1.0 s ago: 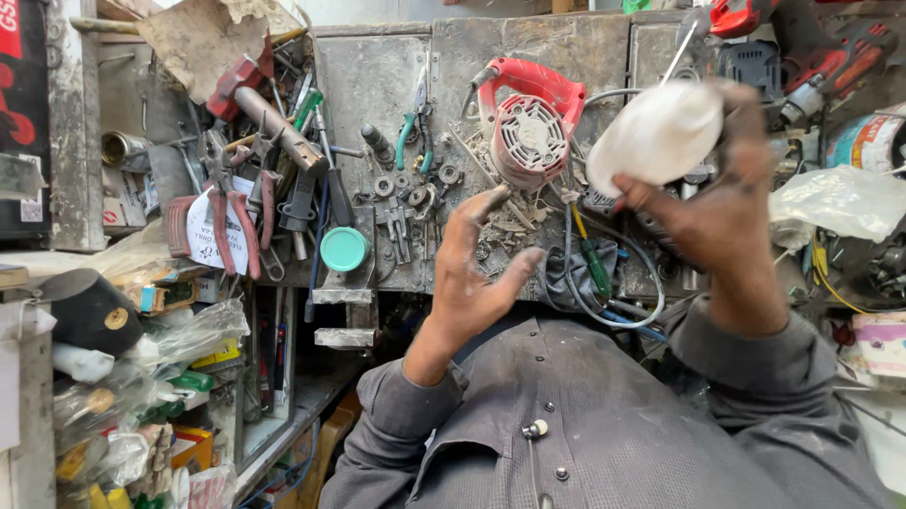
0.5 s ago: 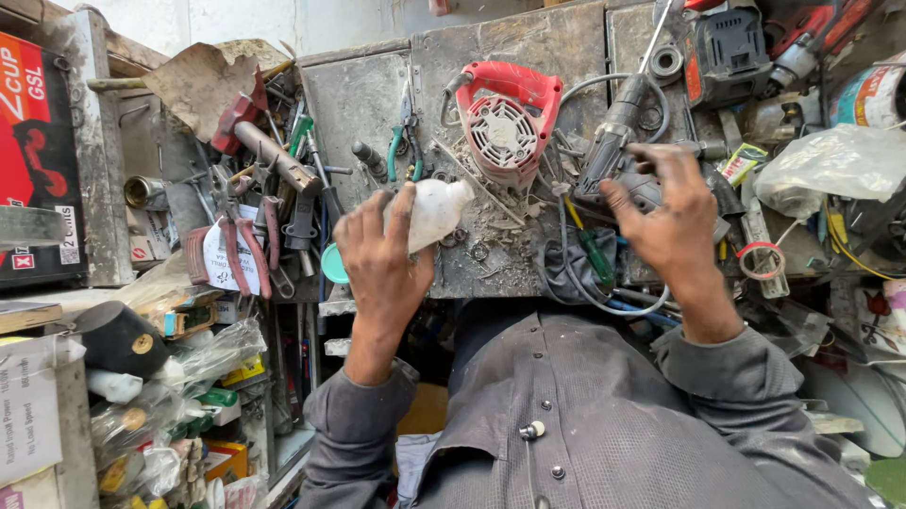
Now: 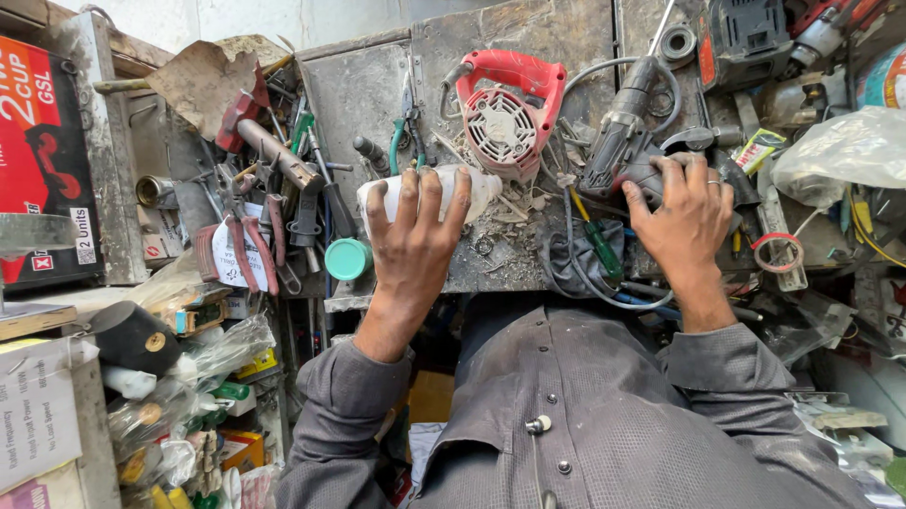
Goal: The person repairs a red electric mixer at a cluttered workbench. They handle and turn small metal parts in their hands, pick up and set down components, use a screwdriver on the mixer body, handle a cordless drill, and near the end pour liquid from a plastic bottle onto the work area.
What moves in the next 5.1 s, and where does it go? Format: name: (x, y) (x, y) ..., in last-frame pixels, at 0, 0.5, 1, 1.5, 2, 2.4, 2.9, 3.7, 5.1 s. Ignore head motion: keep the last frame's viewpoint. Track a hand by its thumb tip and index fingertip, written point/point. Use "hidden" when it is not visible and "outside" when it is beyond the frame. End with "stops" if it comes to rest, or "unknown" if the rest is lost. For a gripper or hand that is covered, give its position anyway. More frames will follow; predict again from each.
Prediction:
white plastic bottle: (428, 197) (425, 197) (428, 195) (419, 198) (389, 166) (405, 146) (407, 148) (407, 149) (440, 196)
left hand: (443, 205)/(458, 168) (445, 202)/(461, 170) (450, 201)/(463, 170) (418, 217)/(433, 165) (406, 170)/(411, 131) (428, 148)/(435, 113) (434, 151)/(440, 115) (433, 152)/(438, 114) (458, 200)/(467, 166)

